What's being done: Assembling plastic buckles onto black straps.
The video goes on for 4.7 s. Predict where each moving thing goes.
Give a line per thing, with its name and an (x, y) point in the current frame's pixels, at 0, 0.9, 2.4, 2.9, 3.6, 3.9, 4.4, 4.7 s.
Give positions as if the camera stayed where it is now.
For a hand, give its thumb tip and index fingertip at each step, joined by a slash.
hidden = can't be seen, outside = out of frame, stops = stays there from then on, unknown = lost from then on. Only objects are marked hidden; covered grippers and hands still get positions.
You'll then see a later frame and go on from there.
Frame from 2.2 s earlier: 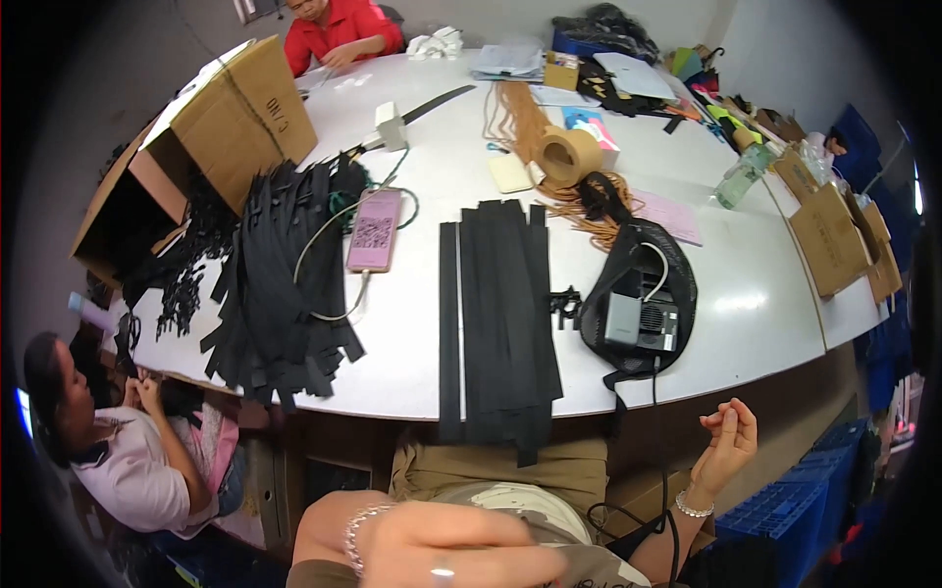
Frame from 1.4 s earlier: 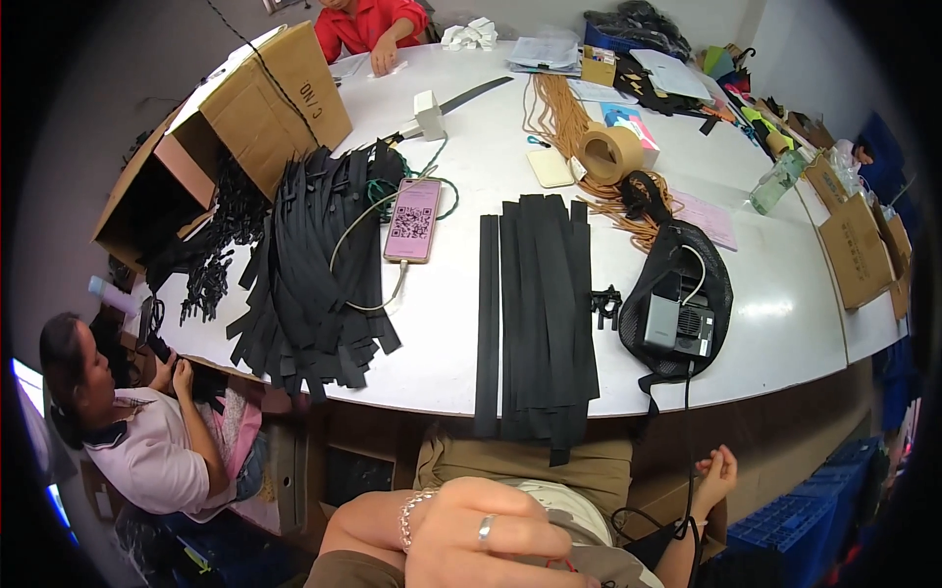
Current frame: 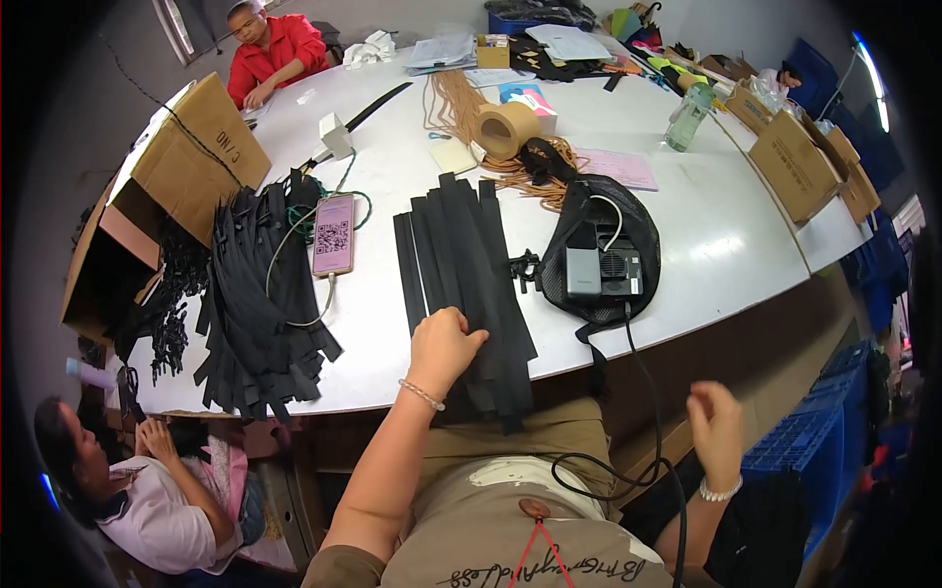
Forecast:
smartphone with charging cable: (334, 235) (334, 235) (334, 235) (333, 235) (340, 199) (341, 198) (342, 186) (341, 182)
black strap: (474, 316) (525, 359) (497, 324) (518, 311) (519, 315) (518, 317) stops
left hand: (480, 336)/(461, 329) (575, 441)/(585, 421) (530, 464)/(552, 442) (351, 271)/(305, 253) (354, 219)/(329, 222) (356, 205)/(328, 211) (360, 190)/(330, 198) (358, 188)/(329, 196)
right hand: (699, 401)/(699, 394) (518, 346)/(507, 341) (518, 345)/(498, 348) (543, 335)/(525, 346) (554, 339)/(534, 351) (555, 341)/(535, 354) (551, 344)/(533, 359) (550, 347)/(532, 360)

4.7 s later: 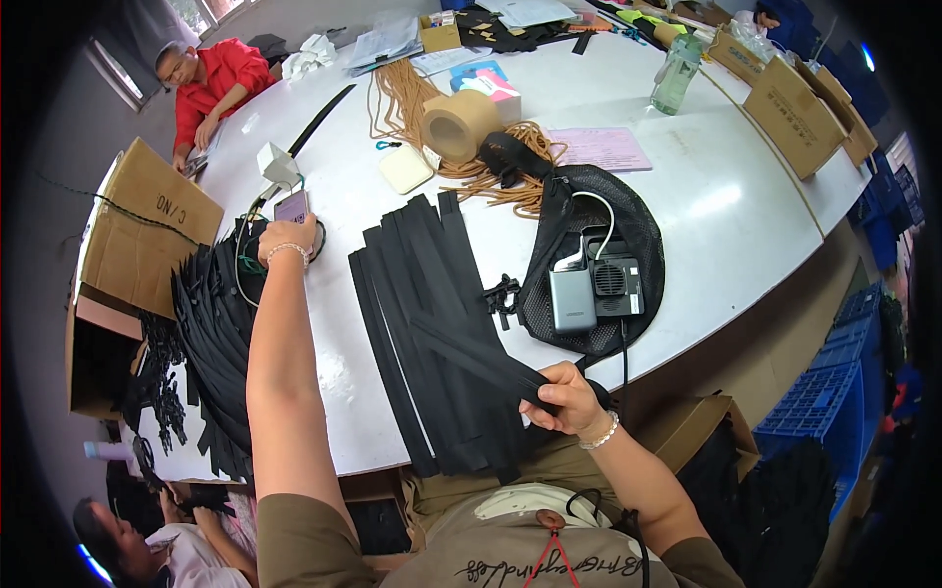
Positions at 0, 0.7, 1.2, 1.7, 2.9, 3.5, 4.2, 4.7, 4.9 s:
black strap: (496, 367) (498, 366) (490, 395) (500, 467) (500, 454) (554, 476) (557, 473) (514, 493) (515, 496)
small black plastic buckle: hidden hidden hidden hidden hidden hidden (470, 275) (486, 414) (492, 429)
left hand: (311, 222)/(284, 236) (303, 219)/(276, 236) (415, 382)/(423, 350) (497, 465)/(503, 460) (435, 412)/(457, 418) (495, 325)/(498, 316) (486, 285)/(486, 270) (488, 418)/(484, 395) (491, 426)/(494, 400)
right hand: (542, 394)/(524, 409) (542, 390)/(524, 407) (527, 421)/(508, 425) (531, 423)/(512, 422) (567, 388)/(550, 397) (547, 407)/(548, 413) (543, 396)/(539, 399) (514, 432)/(503, 431) (506, 432)/(501, 434)

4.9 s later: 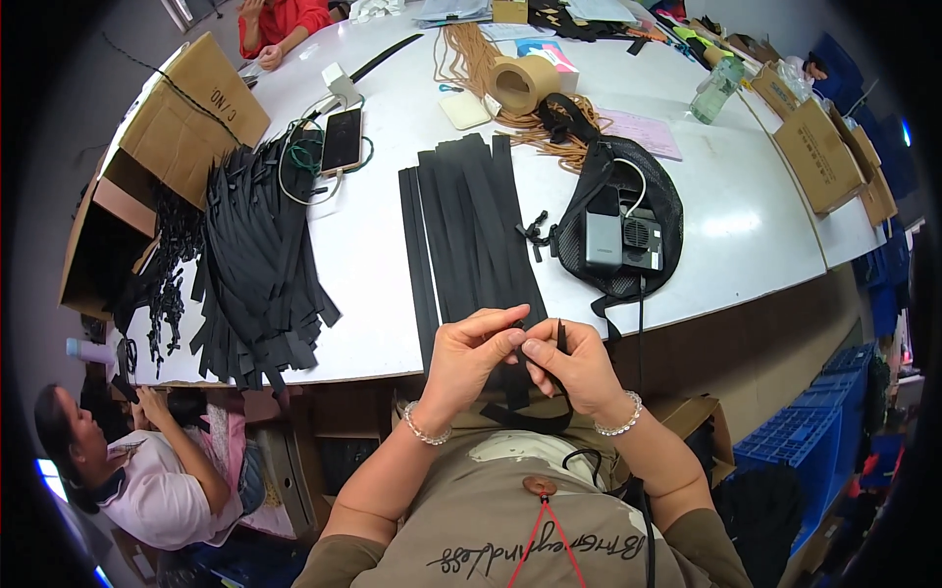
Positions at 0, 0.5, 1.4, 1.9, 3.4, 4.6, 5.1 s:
small black plastic buckle: (518, 338) (524, 341) (527, 345) (526, 344) (505, 340) (527, 354) (529, 354)
left hand: (519, 334)/(524, 311) (515, 343)/(527, 330) (517, 351)/(520, 337) (516, 352)/(521, 339) (496, 342)/(511, 328) (519, 354)/(531, 343) (520, 354)/(531, 343)
right hand: (533, 341)/(526, 345) (540, 336)/(538, 345) (541, 355)/(541, 368) (539, 354)/(537, 368) (548, 365)/(538, 369) (546, 361)/(552, 380) (543, 362)/(549, 382)

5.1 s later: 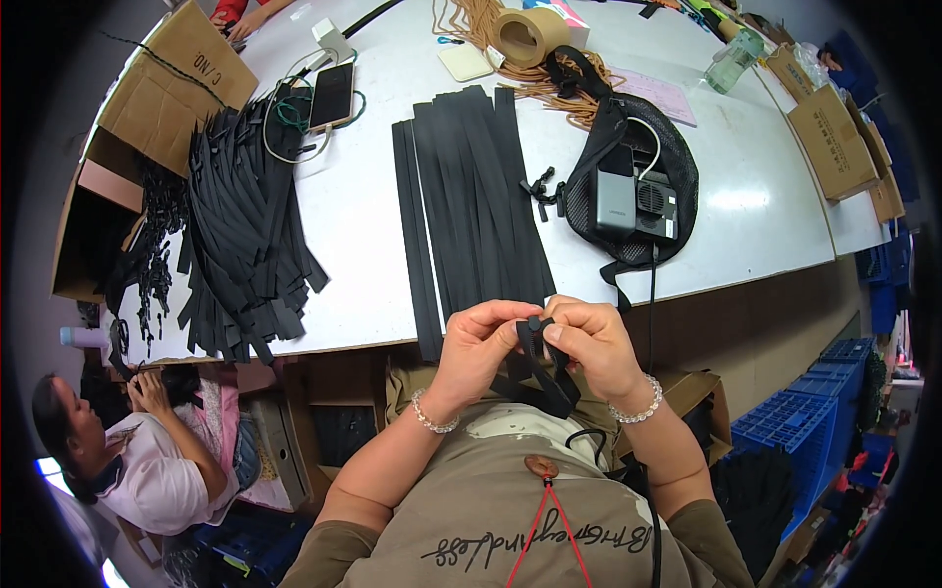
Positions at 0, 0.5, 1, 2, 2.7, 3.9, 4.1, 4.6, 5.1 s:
right hand: (549, 333)/(556, 355) (545, 326)/(544, 336) (546, 333)/(551, 346) (546, 330)/(552, 342) (543, 333)/(545, 343) (547, 333)/(556, 344) stops

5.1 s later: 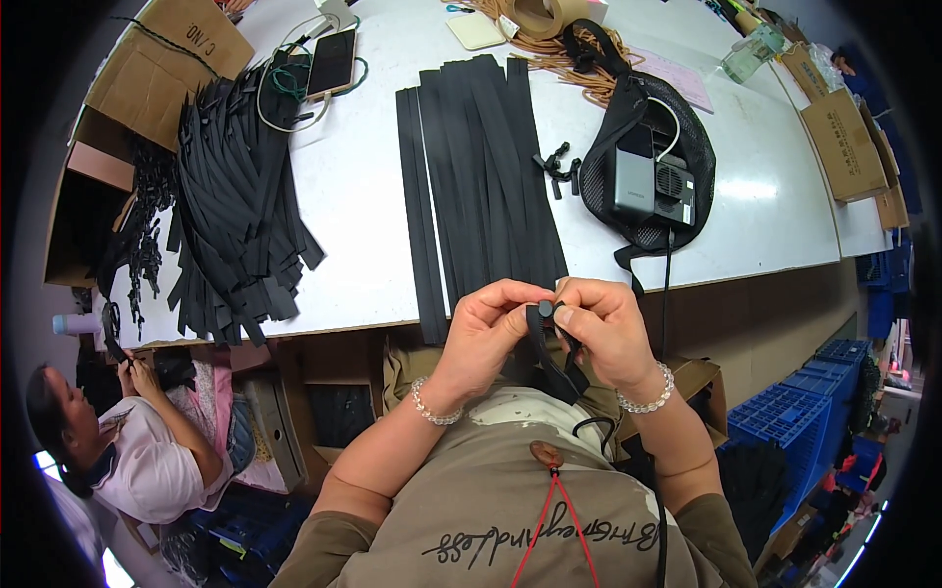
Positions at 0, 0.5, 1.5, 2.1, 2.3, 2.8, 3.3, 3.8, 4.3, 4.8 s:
black strap: (555, 370) (552, 369) (584, 392) (581, 381) (580, 382) (580, 379) (585, 382) (594, 377) (585, 383) (583, 385)
small black plastic buckle: (545, 307) (544, 305) (582, 338) (573, 313) (573, 313) (573, 315) (577, 318) (601, 339) (593, 339) (592, 336)
left hand: (535, 308)/(547, 298) (534, 309)/(542, 298) (575, 352)/(576, 353) (567, 324)/(571, 323) (566, 324)/(566, 321) (563, 321)/(566, 320) (568, 323)/(575, 323) (589, 354)/(588, 343) (585, 346)/(585, 336) (592, 355)/(592, 348)
right hand: (557, 313)/(566, 334) (559, 311)/(554, 323) (593, 345)/(589, 346) (585, 321)/(581, 323) (583, 319)/(580, 322) (585, 317)/(580, 320) (592, 316)/(587, 318) (613, 355)/(614, 345) stops

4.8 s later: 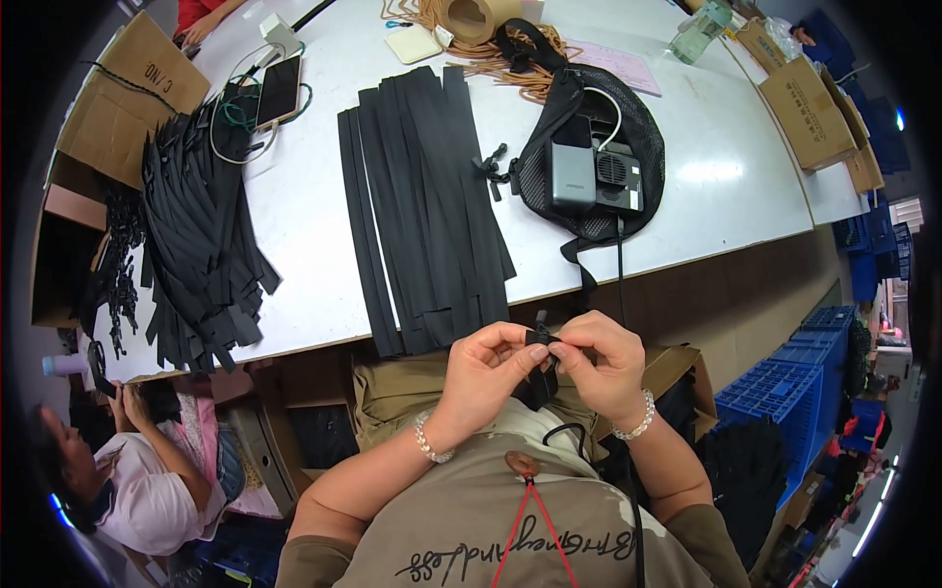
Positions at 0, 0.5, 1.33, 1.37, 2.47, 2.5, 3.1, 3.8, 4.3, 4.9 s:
black strap: (537, 384) (531, 382) (526, 383) (526, 383) (524, 385) (524, 385) (523, 382) (523, 375) (516, 374) (516, 384)
small black plastic buckle: (542, 334) (535, 332) (533, 334) (533, 334) (530, 324) (530, 325) (532, 321) (525, 315) (521, 320) (524, 331)
left hand: (542, 352)/(543, 346) (537, 347)/(533, 342) (533, 349)/(534, 339) (533, 347)/(534, 338) (534, 358)/(532, 347) (534, 358)/(532, 346) (532, 348)/(533, 336) (524, 340)/(516, 298) (512, 327)/(523, 310) (511, 329)/(527, 322)
right hand: (560, 346)/(561, 341) (543, 351)/(541, 321) (543, 340)/(533, 323) (543, 339)/(534, 321) (538, 349)/(534, 335) (538, 348)/(533, 335) (537, 341)/(536, 318) (543, 334)/(548, 332) (531, 332)/(533, 346) (534, 337)/(536, 351)

